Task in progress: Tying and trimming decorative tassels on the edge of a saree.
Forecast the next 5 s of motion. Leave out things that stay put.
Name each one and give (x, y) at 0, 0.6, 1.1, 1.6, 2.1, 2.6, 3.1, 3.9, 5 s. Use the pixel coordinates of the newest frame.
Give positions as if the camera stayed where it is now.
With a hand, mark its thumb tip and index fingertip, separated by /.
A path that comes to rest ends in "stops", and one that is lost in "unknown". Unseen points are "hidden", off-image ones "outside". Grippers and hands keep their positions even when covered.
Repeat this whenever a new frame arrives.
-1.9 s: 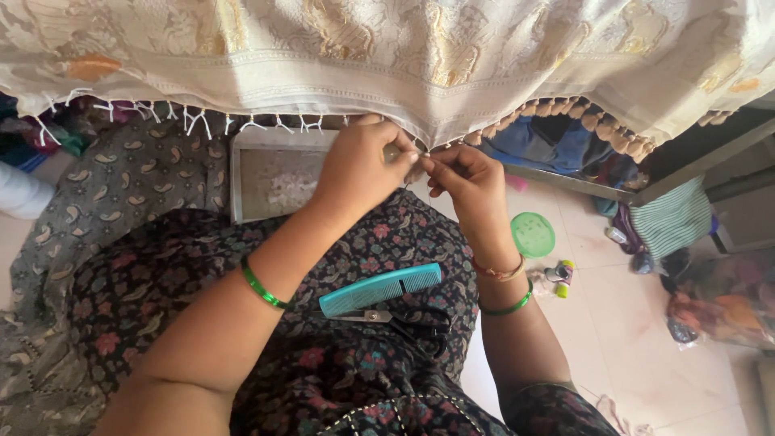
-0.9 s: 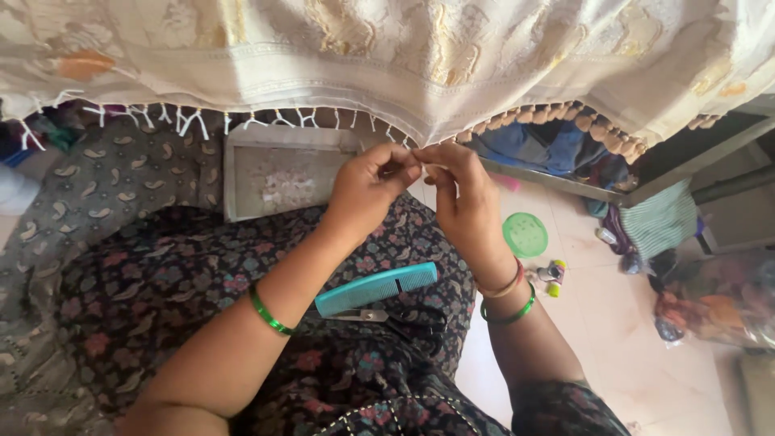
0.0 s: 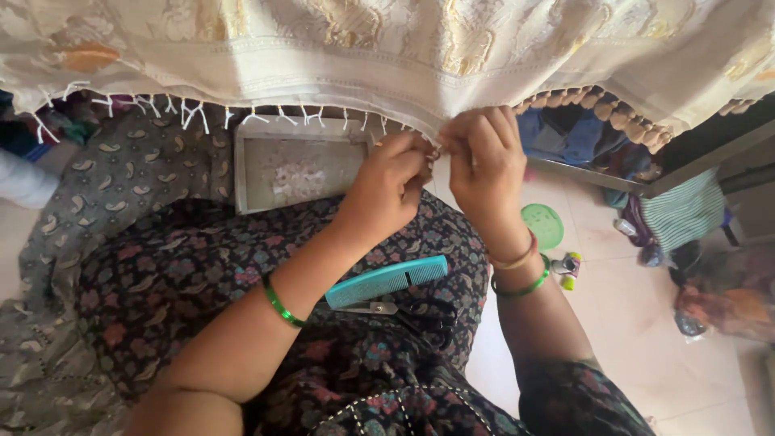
small beige tassel: (432, 155) (431, 155) (434, 154) (425, 158) (439, 158) (430, 158) (420, 157) (431, 167) (439, 170)
left hand: (423, 176)/(426, 165) (426, 152)/(440, 123) (433, 156)/(418, 152) (422, 138)/(409, 140) (443, 164)/(440, 154) (421, 148)/(419, 150) (419, 142)/(415, 141) (446, 145)/(439, 152) (425, 142)/(429, 144)
right hand: (454, 134)/(453, 131) (446, 158)/(448, 154) (453, 153)/(448, 144) (462, 160)/(443, 151) (453, 171)/(454, 163) (438, 151)/(433, 141) (443, 143)/(459, 119) (454, 164)/(461, 149) (465, 166)/(474, 167)

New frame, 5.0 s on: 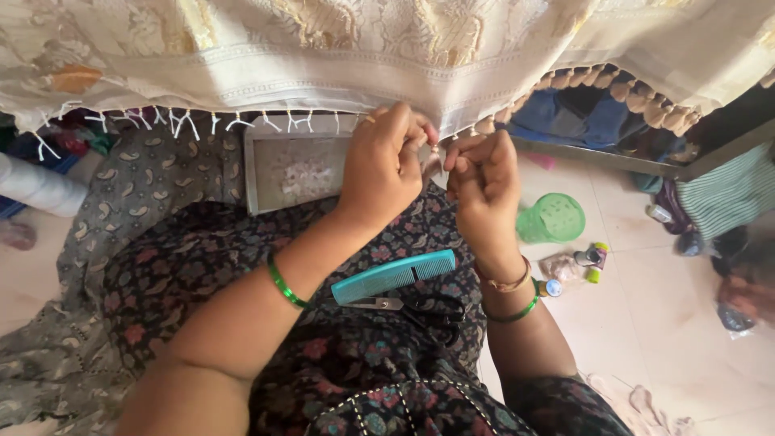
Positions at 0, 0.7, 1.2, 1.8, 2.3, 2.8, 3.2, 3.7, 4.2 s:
black-handled scissors: (404, 306) (404, 306) (471, 314) (475, 222) (513, 214) (523, 179) (490, 159) (481, 162) (430, 305)
cream embroidered saree: (409, 51) (398, 53) (404, 37) (395, 36) (403, 30) (411, 29) (404, 32) (406, 44) (406, 44)
small beige tassel: (432, 162) (401, 144) (416, 121) (394, 126) (410, 105) (420, 119) (412, 124) (420, 102) (420, 102)
left hand: (416, 135)/(419, 137) (416, 159)/(408, 159) (430, 120)/(422, 126) (401, 130)/(393, 134) (420, 103)/(417, 102) (432, 132)/(440, 136) (420, 139)/(429, 142) (420, 140)/(427, 145) (346, 172)/(338, 156)
right hand: (459, 157)/(468, 157) (434, 307)/(422, 298) (501, 345)/(484, 328) (503, 266)/(504, 270) (530, 261)/(529, 252) (539, 239)/(560, 209) (509, 211)/(537, 175) (505, 216)/(525, 183) (481, 327)/(472, 307)

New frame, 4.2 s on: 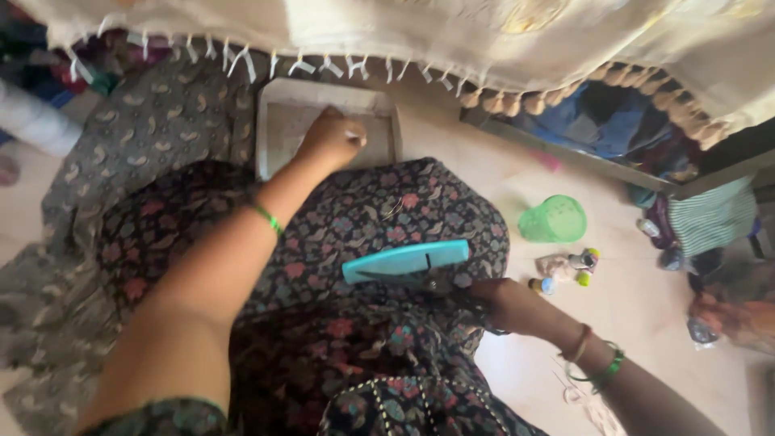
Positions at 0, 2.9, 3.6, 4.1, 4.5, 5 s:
black-handled scissors: (438, 292) hidden hidden (455, 292) stops
left hand: (366, 143)/(359, 126) (649, 430)/(669, 427) (387, 216)/(406, 209) (357, 259)/(346, 309) (362, 259)/(403, 246) (378, 289)/(410, 251)
right hand: (482, 319)/(475, 299) (252, 355)/(237, 351) (397, 244)/(407, 190) (326, 350)/(308, 268) (351, 295)/(347, 242) (388, 277)/(370, 280)

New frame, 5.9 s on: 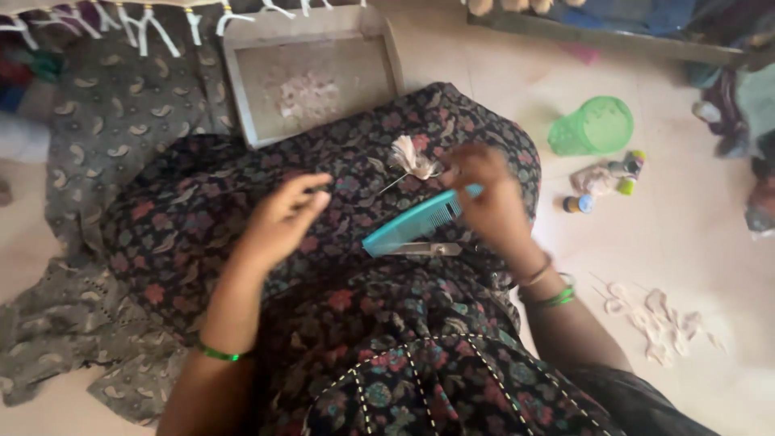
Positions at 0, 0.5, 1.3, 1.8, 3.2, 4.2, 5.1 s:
needle with pale pink thread bundle: (411, 160) (418, 156) (335, 196) (296, 220) (400, 182) (409, 180) (452, 147)
left hand: (329, 200)/(330, 179) (389, 179)/(384, 177) (336, 188)/(323, 191) (294, 188)/(297, 178) (378, 197)/(375, 176) (412, 189)/(413, 176) (450, 51)/(452, 42)
right hand: (456, 182)/(450, 171) (491, 178)/(492, 165) (414, 168)/(404, 142) (403, 146)/(403, 121) (464, 129)/(465, 132) (450, 141)/(449, 135) (485, 108)/(484, 99)

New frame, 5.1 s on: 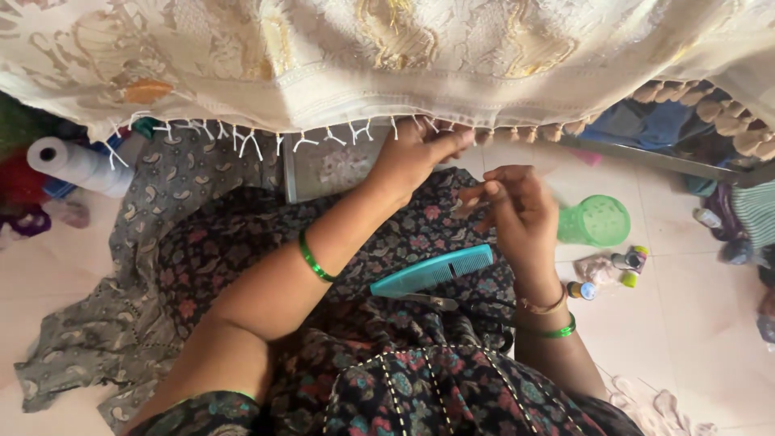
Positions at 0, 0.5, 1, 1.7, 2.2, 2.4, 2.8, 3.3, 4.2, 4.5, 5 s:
cream embroidered saree: (478, 58) (484, 73) (484, 76) (478, 71) (466, 50) (469, 50) (461, 58) (438, 67) (437, 75) (431, 75) (448, 125)
needle with pale pink thread bundle: (470, 203) (482, 170) (485, 176) (472, 180) (470, 184) (477, 189) (482, 187) (473, 171) (486, 161) (485, 157) (508, 202)
left hand: (468, 139)/(470, 134) (470, 178)/(472, 173) (472, 183)/(474, 176) (469, 186)/(472, 177) (478, 168)/(479, 158) (489, 165)/(510, 173) (482, 171)/(496, 164) (475, 169)/(483, 166) (465, 163)/(478, 176) (457, 165)/(477, 163) (439, 194)/(446, 191)
right hand: (495, 181)/(494, 175) (502, 173)/(493, 157) (504, 177)/(492, 164) (483, 182)/(489, 170) (510, 176)/(515, 171) (517, 176)/(526, 167) (512, 173)/(522, 164) (499, 155)/(520, 155) (547, 142)/(571, 144) (544, 146)/(565, 149) (539, 199)/(548, 200)

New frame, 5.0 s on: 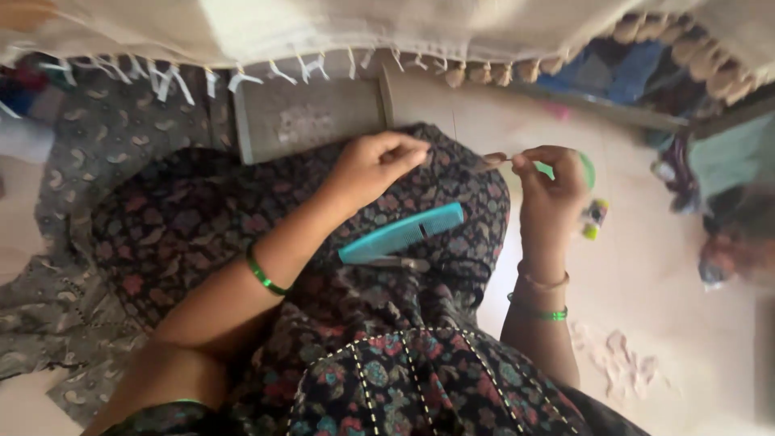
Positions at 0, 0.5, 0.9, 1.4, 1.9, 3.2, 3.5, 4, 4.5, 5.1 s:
needle with pale pink thread bundle: (492, 161) (480, 199) (485, 218) stops
left hand: (417, 152)/(424, 149) (352, 219)/(359, 214) (362, 235)/(395, 223) (379, 241)/(391, 200) (372, 221)/(385, 198) (363, 209)/(349, 164) (357, 215)/(350, 164) (366, 223)/(353, 166) (366, 225)/(355, 169) (367, 233)/(358, 173)
right hand: (523, 158)/(532, 158) (462, 210)/(461, 199) (344, 285)/(336, 223) (359, 291)/(335, 227) (347, 274)/(328, 216) (331, 216)/(313, 193) (335, 221)/(311, 194) (335, 220)/(312, 199) (339, 222)/(313, 199) (335, 229)/(314, 200)

